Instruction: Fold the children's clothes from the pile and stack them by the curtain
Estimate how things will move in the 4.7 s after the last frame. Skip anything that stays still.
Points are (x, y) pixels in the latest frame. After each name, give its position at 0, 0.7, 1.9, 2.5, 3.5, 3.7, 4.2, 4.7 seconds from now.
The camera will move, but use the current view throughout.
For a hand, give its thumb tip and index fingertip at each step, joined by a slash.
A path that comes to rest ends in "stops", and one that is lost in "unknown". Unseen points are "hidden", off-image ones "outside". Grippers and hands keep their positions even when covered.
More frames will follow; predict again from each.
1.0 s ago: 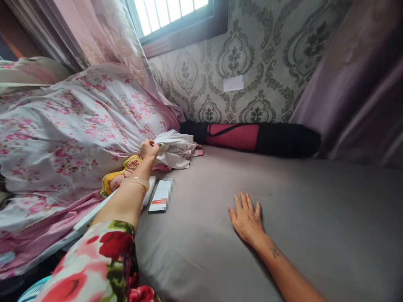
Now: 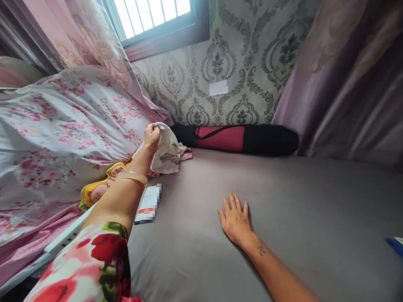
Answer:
white baby shirt with bear print: (164, 146) (217, 164) (263, 213) (258, 212) (264, 204) (265, 204) (261, 201) (263, 189)
left hand: (158, 126)/(160, 125) (211, 135)/(211, 139) (253, 192)/(256, 187) (259, 187)/(258, 196) (243, 187)/(244, 185) (244, 185)/(244, 187) (239, 173)/(236, 178) (239, 163)/(235, 164)
right hand: (220, 210)/(224, 198) (237, 195)/(234, 192) (305, 216)/(305, 222) (263, 193)/(258, 191) (286, 184)/(286, 189) (287, 185)/(286, 189) (288, 186)/(285, 194) (305, 170)/(297, 175)

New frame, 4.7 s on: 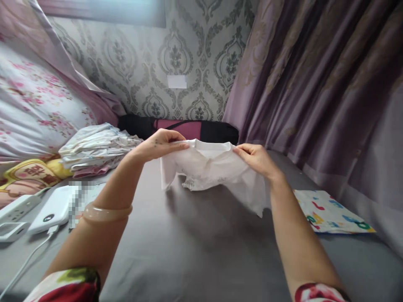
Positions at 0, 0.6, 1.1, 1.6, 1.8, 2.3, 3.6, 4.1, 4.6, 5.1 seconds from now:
white baby shirt with bear print: (211, 168) (204, 175) (211, 140) (203, 153) (208, 152) (210, 158) (210, 143) (198, 202) (200, 204) (200, 194)
left hand: (190, 145)/(188, 148) (178, 124)/(176, 128) unknown
right hand: (233, 149)/(231, 155) (242, 132)/(241, 135) (238, 119)/(237, 122) (237, 121)/(238, 124) (242, 140)/(242, 142) (249, 153)/(246, 156) (247, 125)/(242, 124) (236, 151)/(234, 155) (220, 170)/(220, 172) (217, 165)/(219, 165)

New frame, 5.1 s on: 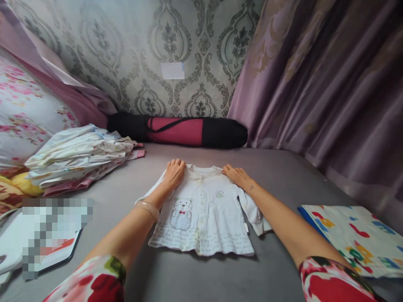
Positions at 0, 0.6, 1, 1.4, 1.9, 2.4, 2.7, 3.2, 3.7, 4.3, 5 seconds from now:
white baby shirt with bear print: (202, 210) (202, 209) (202, 207) (200, 205) (202, 202) (203, 202) (200, 202) (197, 200) stops
left hand: (183, 168)/(184, 168) (190, 167)/(188, 167) (190, 164)/(188, 164) (190, 166)/(186, 165) (216, 176)/(219, 171) (226, 179)/(227, 175) (229, 179)/(227, 173) (229, 178)/(227, 173) (227, 179)/(227, 173) (230, 182)/(231, 176) (238, 183)/(230, 173)
right hand: (223, 173)/(224, 172) (215, 168)/(214, 168) (215, 166)/(215, 166) (218, 164)/(216, 163) (250, 188)/(253, 193) (254, 198)/(257, 196) (271, 181)/(271, 180) (279, 192)/(278, 185) (282, 189)/(282, 196) (283, 192)/(280, 190) (283, 189)/(283, 186)

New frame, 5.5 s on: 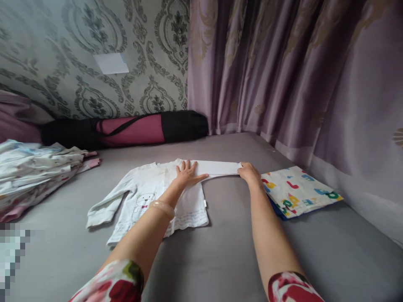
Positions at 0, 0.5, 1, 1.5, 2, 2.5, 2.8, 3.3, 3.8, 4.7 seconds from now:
white baby shirt with bear print: (164, 195) (163, 195) (162, 195) (164, 195) (166, 195) (166, 197) (167, 195) (168, 195) (170, 195) (172, 194)
right hand: (242, 170)/(238, 167) (247, 168)/(246, 166) (198, 172)/(197, 167) (224, 168)/(228, 162) (224, 166)/(227, 161) (171, 170)/(177, 161) (171, 169)/(178, 161) (172, 167)/(176, 161) (143, 171)/(149, 166) (142, 174)/(150, 165)

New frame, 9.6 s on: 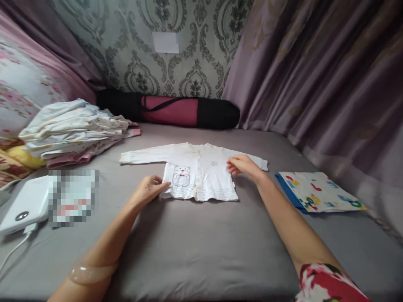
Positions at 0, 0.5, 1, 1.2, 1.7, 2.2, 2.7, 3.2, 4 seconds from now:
left hand: (171, 183)/(164, 186) (171, 183)/(165, 186) (170, 184)/(165, 177) (168, 186)/(166, 183) (174, 191)/(176, 188) (197, 197)/(194, 197) (198, 196)/(199, 198) (201, 196)/(206, 186) (201, 200)/(208, 188)
right hand: (228, 159)/(226, 164) (231, 184)/(232, 187) (231, 188)/(235, 193) (234, 189)/(237, 192) (213, 198)/(209, 193) (207, 191)/(205, 194) (207, 190)/(203, 192) (210, 187)/(206, 176) (202, 151)/(207, 145)

